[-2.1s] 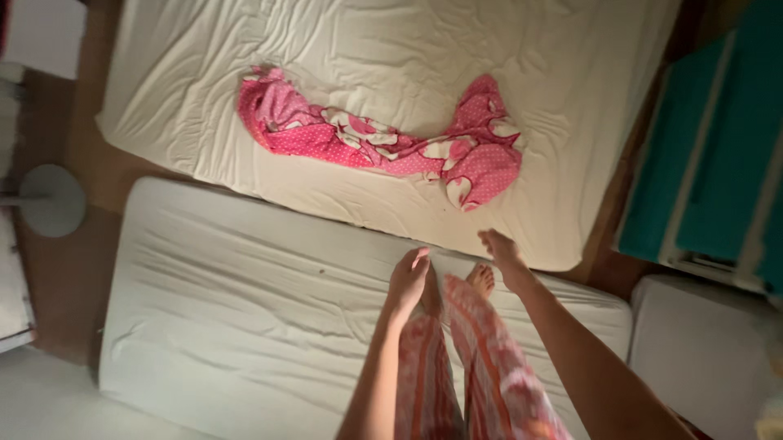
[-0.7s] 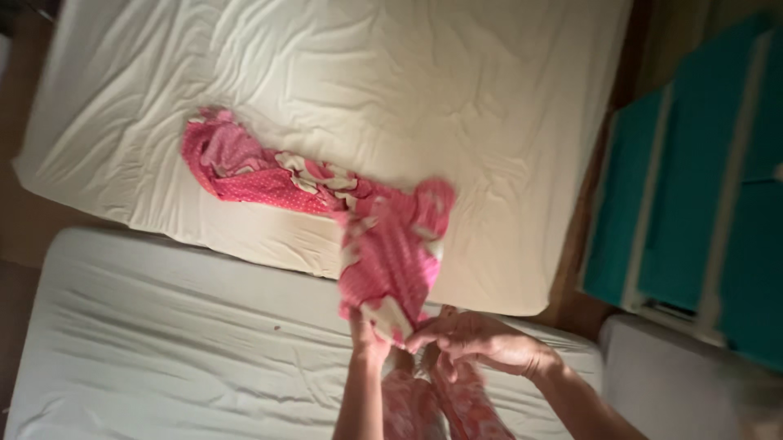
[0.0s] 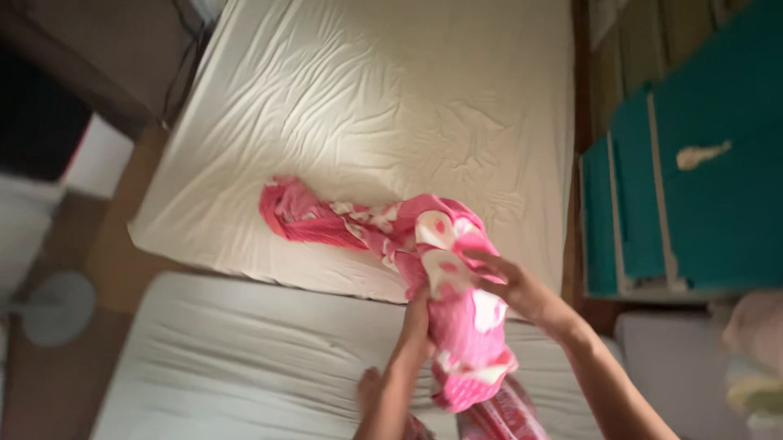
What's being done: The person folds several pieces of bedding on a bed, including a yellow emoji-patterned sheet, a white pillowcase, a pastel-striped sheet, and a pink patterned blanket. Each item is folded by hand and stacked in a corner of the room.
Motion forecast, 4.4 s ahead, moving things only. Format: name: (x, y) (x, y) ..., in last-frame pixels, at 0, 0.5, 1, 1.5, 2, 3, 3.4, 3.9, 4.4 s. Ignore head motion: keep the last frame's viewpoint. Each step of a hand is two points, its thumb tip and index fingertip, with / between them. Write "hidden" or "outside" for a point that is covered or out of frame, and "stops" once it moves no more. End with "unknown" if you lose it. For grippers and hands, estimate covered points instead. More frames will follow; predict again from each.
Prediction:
pink patterned blanket: (428, 251) (357, 286) (355, 319) (443, 339) (388, 323) (421, 343) (469, 340) (394, 339) (490, 343)
left hand: (427, 282)/(446, 280) (378, 277)/(392, 268) (398, 352)/(404, 344) (323, 296)/(323, 285) (486, 414)/(486, 362) (449, 389)/(440, 369) (391, 359)/(398, 342) (443, 392)/(431, 368) (300, 365)/(295, 365)
right hand: (475, 280)/(468, 254) (415, 350)/(420, 330) (442, 375)/(432, 358) (663, 343)/(639, 333) (487, 360)/(483, 341) (567, 369)/(556, 350) (685, 381)/(675, 354) (504, 346)/(500, 326) outside

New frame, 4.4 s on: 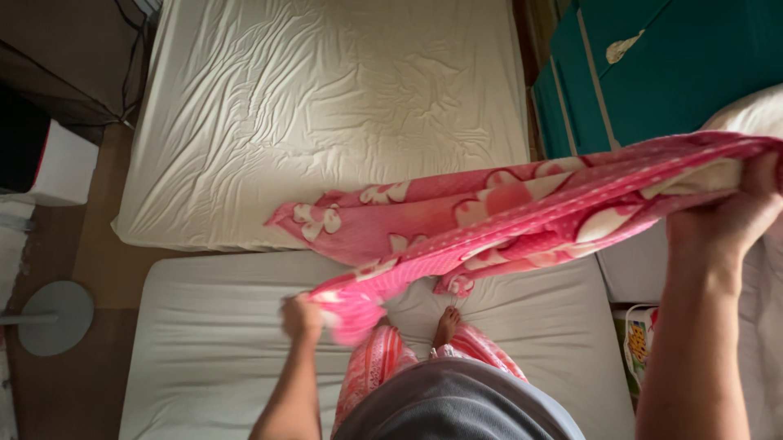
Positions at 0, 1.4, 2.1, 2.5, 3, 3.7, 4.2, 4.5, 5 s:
pink patterned blanket: (477, 220) (393, 227) (388, 223) (389, 218) (383, 228) (398, 225) (419, 223) (442, 227) (464, 246)
left hand: (315, 299)/(310, 302) (444, 244)/(449, 244) (425, 229)/(428, 236) (412, 234)/(412, 243) (435, 244)/(446, 250) (468, 251)/(470, 241) (525, 248)/(527, 241) (562, 271)/(564, 274) (557, 291)/(569, 288)
right hand: (773, 147)/(737, 142) (454, 231)/(453, 253) (466, 251)/(457, 239) (506, 251)/(494, 259) (450, 261)/(450, 253) (485, 240)/(480, 242) (546, 223)/(544, 225) (593, 244)/(594, 244) (728, 322)/(713, 315)

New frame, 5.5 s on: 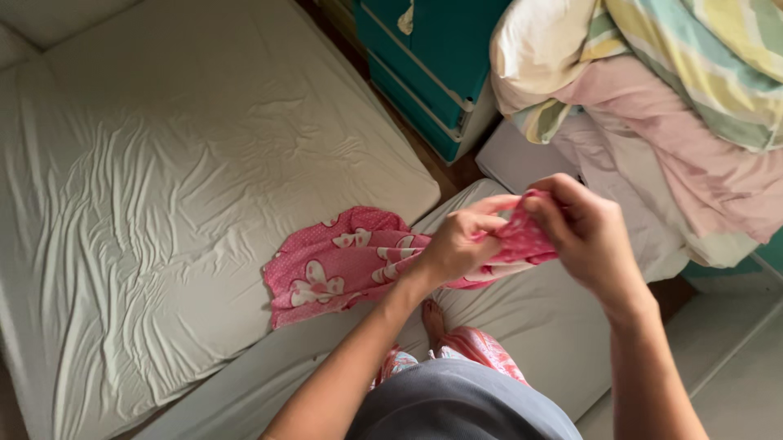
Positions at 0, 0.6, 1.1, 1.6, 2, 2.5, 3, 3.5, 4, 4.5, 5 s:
pink patterned blanket: (379, 257) (380, 255) (410, 234) (414, 230) (405, 241) (454, 243) (397, 272) (397, 278) (397, 274) (413, 266) (420, 272)
left hand: (498, 243)/(514, 233) (476, 263)/(476, 251) (375, 170)/(367, 180) (386, 219)/(379, 217) (382, 208)/(336, 194) (330, 236)/(319, 224) (438, 244)/(433, 244) (415, 244)/(427, 232) (423, 233)/(424, 199) (418, 230)/(427, 230) (445, 240)/(453, 243)
right hand: (530, 201)/(528, 202) (546, 175)/(544, 177) (546, 175)/(537, 188) (592, 122)/(578, 144) (519, 175)/(511, 194) (725, 137)/(697, 145) (437, 262)/(426, 224) (437, 243)/(430, 230) (434, 257)/(430, 245) (468, 220)/(464, 205) (471, 218)/(459, 206)

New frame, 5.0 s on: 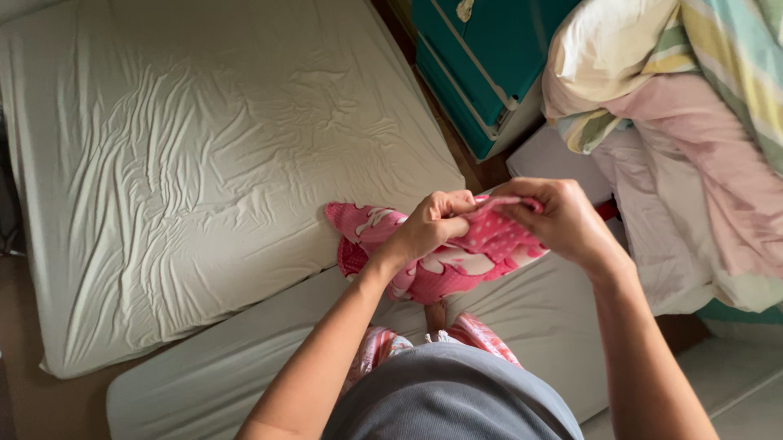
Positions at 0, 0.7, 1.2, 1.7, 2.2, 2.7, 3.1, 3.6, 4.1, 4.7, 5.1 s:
pink patterned blanket: (440, 254) (477, 219) (510, 213) (437, 246) (447, 252) (505, 244) (478, 227) (431, 233) (427, 231) (447, 226) (416, 265)
left hand: (470, 227)/(478, 232) (410, 201)/(394, 189) (344, 213)/(347, 186) (433, 221)/(445, 214) (492, 236)/(496, 235) (391, 189)/(393, 184) (320, 181)/(300, 176) (439, 241)/(429, 243) (328, 229)/(327, 229) (363, 219)/(366, 222) (434, 223)/(414, 231)
right hand: (503, 209)/(492, 195) (604, 152)/(594, 151) (638, 145)/(630, 133) (496, 240)/(479, 225) (514, 245)/(501, 227) (647, 209)/(639, 191) (610, 146)/(618, 134) (432, 187)/(443, 189) (491, 162)/(490, 162) (547, 162)/(558, 149) (422, 235)/(412, 223)

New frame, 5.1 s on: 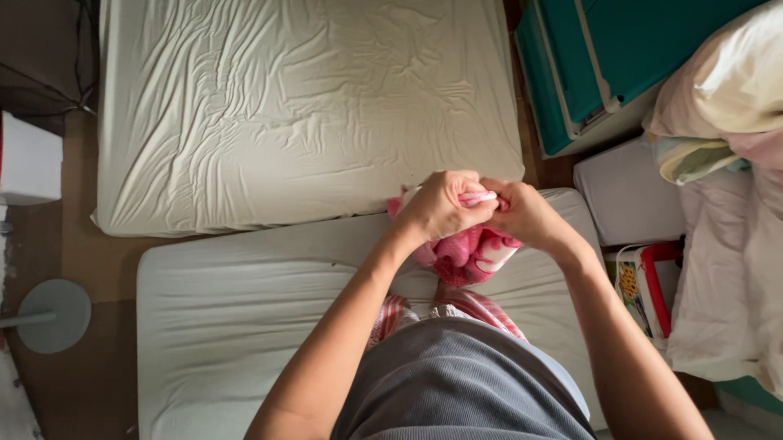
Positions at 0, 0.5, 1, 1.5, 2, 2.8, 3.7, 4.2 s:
pink patterned blanket: (459, 242) (456, 235) (499, 197) (527, 161) (504, 163) (443, 202) (442, 205) (422, 198)
left hand: (493, 206)/(469, 208) (432, 215)/(427, 209) (381, 191)/(373, 186) (373, 186)/(369, 178) (409, 162)/(412, 165) (415, 179)/(417, 182) (447, 206)/(441, 179) (411, 155)/(420, 166)
right hand: (475, 214)/(468, 199) (462, 211)/(470, 202) (591, 121)/(598, 122) (701, 48)/(699, 69) (595, 111)/(603, 90) (474, 173)/(480, 183) (466, 171)/(465, 167) (431, 174)/(422, 150)

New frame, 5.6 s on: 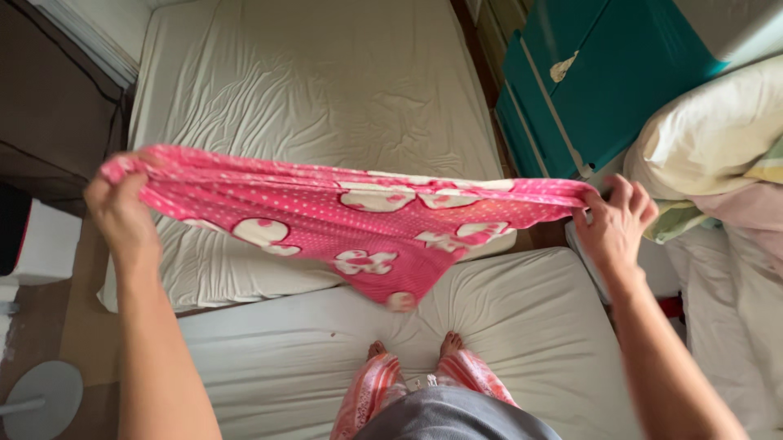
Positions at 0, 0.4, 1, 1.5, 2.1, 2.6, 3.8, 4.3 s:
pink patterned blanket: (373, 220) (396, 226) (437, 241) (415, 226) (402, 235) (425, 242) (410, 258) (357, 268)
left hand: (143, 178)/(155, 167) (195, 208)/(200, 190) (173, 227)/(186, 220) (365, 144)/(381, 160) (374, 191)/(361, 185) (334, 223)/(345, 213) (337, 235)/(351, 231) (329, 207)/(320, 216)
right hand: (582, 211)/(587, 200) (640, 167)/(641, 167) (725, 173)/(737, 164) (486, 176)/(493, 174) (454, 247)/(450, 209) (525, 207)/(514, 187) (475, 238)/(469, 203) (371, 271)/(377, 260)

